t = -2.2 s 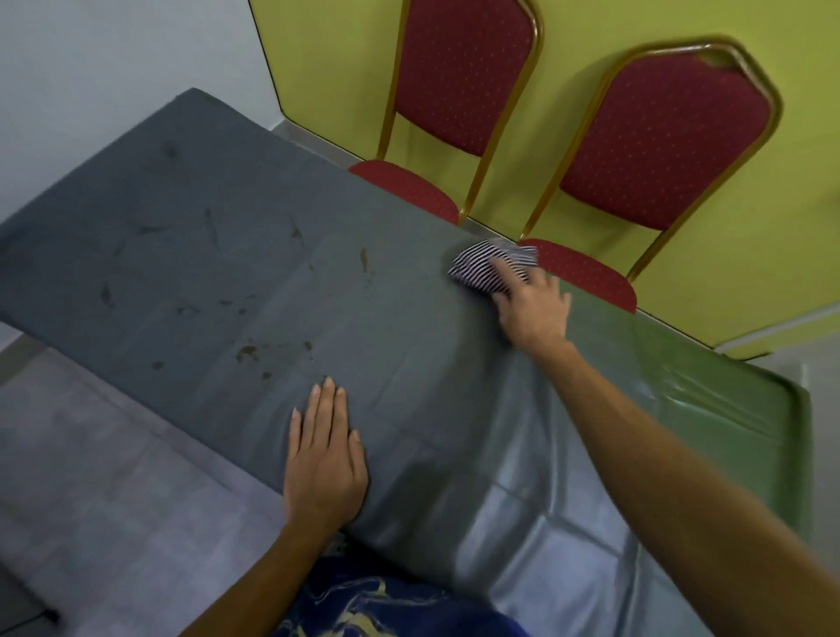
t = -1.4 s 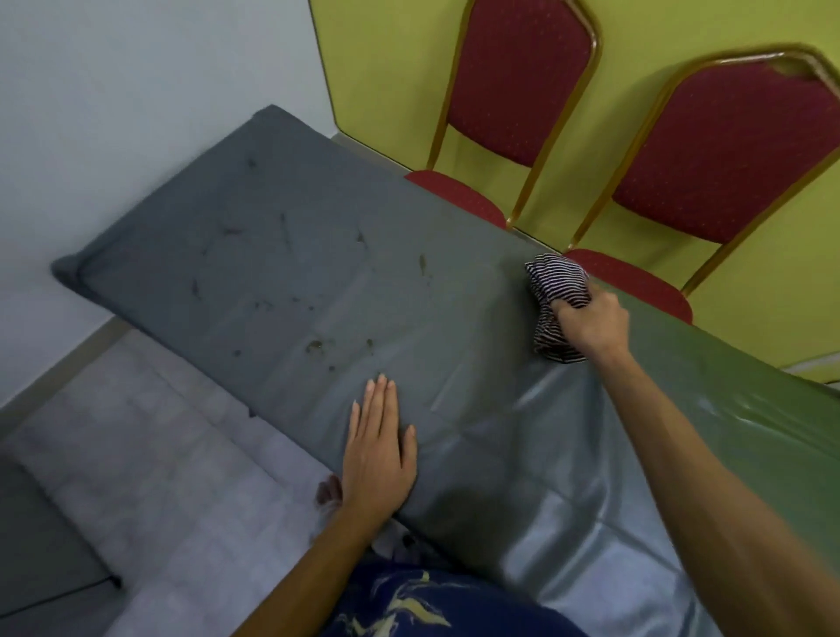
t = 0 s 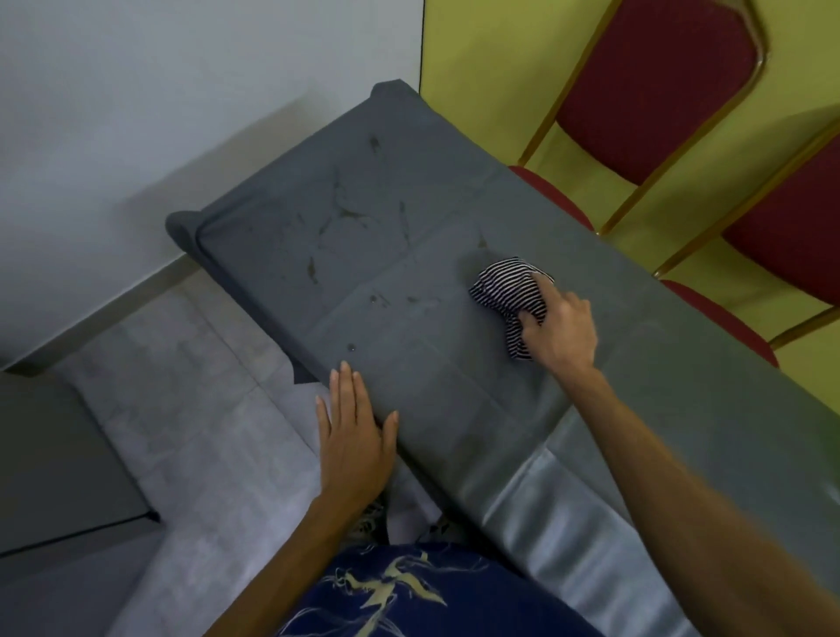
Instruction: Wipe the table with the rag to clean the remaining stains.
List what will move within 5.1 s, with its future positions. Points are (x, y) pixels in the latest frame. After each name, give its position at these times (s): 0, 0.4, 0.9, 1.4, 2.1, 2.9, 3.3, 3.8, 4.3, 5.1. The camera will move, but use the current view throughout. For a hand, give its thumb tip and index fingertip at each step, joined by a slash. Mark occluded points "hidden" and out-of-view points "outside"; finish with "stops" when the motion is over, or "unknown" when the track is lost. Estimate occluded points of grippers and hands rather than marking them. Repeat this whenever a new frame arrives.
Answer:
black and white striped rag: (514, 297) (349, 335) (418, 260) (427, 253) (401, 239) (370, 222) (256, 251) (352, 183) (247, 217) (334, 170)
left hand: (393, 412)/(352, 373) (373, 397)/(330, 347) (361, 371)/(301, 324) (352, 370)/(301, 320) (333, 353)/(274, 304) (331, 350)/(268, 300) (267, 298)/(222, 249) stops
right hand: (523, 316)/(540, 275) (360, 365)/(354, 316) (418, 285)/(436, 241) (430, 278)/(440, 235) (411, 266)/(409, 228) (386, 246)/(379, 210) (239, 284)/(246, 239) (355, 221)/(347, 190) (259, 243)/(252, 224) (337, 198)/(335, 177)

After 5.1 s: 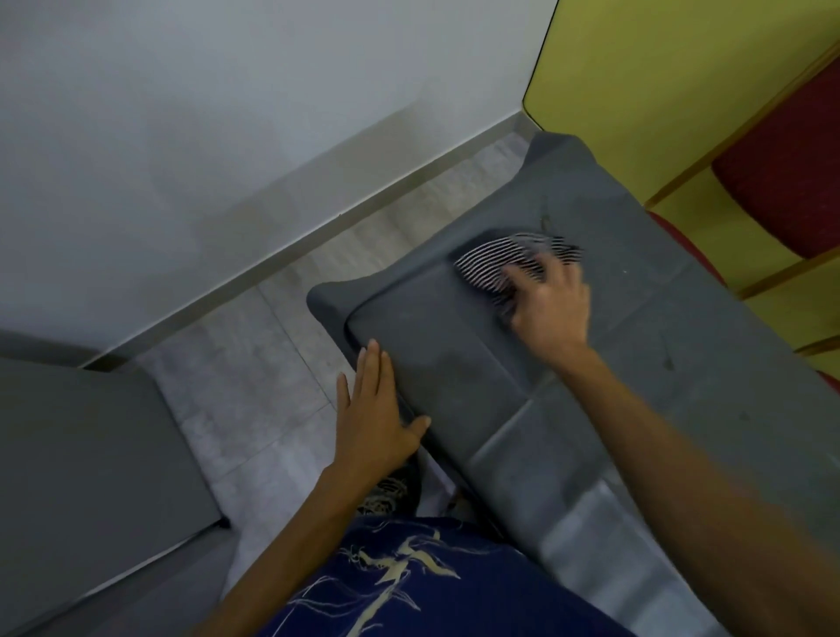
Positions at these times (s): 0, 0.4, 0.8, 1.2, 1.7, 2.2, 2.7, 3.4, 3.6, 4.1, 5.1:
black and white striped rag: (512, 264) (435, 293) (579, 248) (478, 270) (598, 183) (577, 231) (543, 317) (611, 356) (726, 347) (630, 405) (801, 474)
left hand: (428, 409)/(382, 347) (432, 356)/(412, 323) (418, 340)/(399, 304) (471, 333)/(447, 296) (474, 321)/(444, 285) (476, 319)/(445, 282) (470, 327)/(445, 284) (570, 403)/(557, 373) (575, 400)/(566, 355) stops
right hand: (514, 299)/(509, 270) (419, 330)/(421, 298) (567, 270)/(572, 240) (475, 303)/(471, 273) (597, 208)/(602, 172) (585, 266)/(574, 231) (550, 365)/(530, 325) (608, 402)/(601, 359) (712, 388)/(722, 349) (616, 456)/(618, 408) (782, 493)/(807, 461)

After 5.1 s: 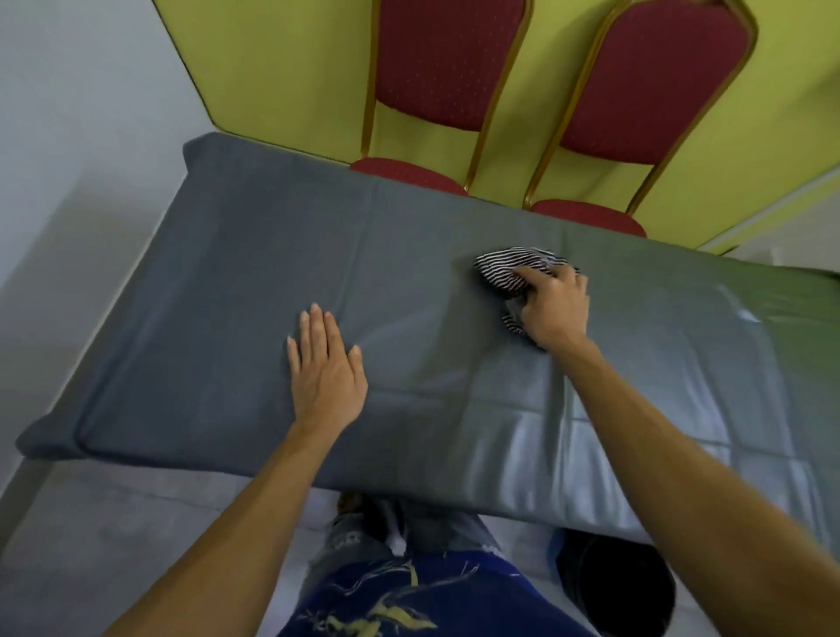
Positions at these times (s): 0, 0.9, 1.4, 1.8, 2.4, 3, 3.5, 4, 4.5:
black and white striped rag: (520, 278) (571, 230) (588, 267) (567, 342) (572, 359) (646, 345) (644, 396) (515, 433) (526, 457)
left hand: (348, 347)/(319, 318) (469, 372)/(433, 346) (509, 395)/(473, 366) (510, 397)/(475, 366) (506, 435)/(463, 403) (506, 436)/(463, 404) (503, 448)/(461, 405) (453, 459)/(423, 411) (477, 462)/(475, 409)
right hand: (519, 299)/(518, 267) (581, 242)/(571, 217) (595, 294)/(586, 266) (590, 366)/(556, 347) (593, 388)/(567, 356) (639, 377)/(637, 344) (636, 436)/(639, 400) (516, 484)/(499, 437) (538, 512)/(505, 482)

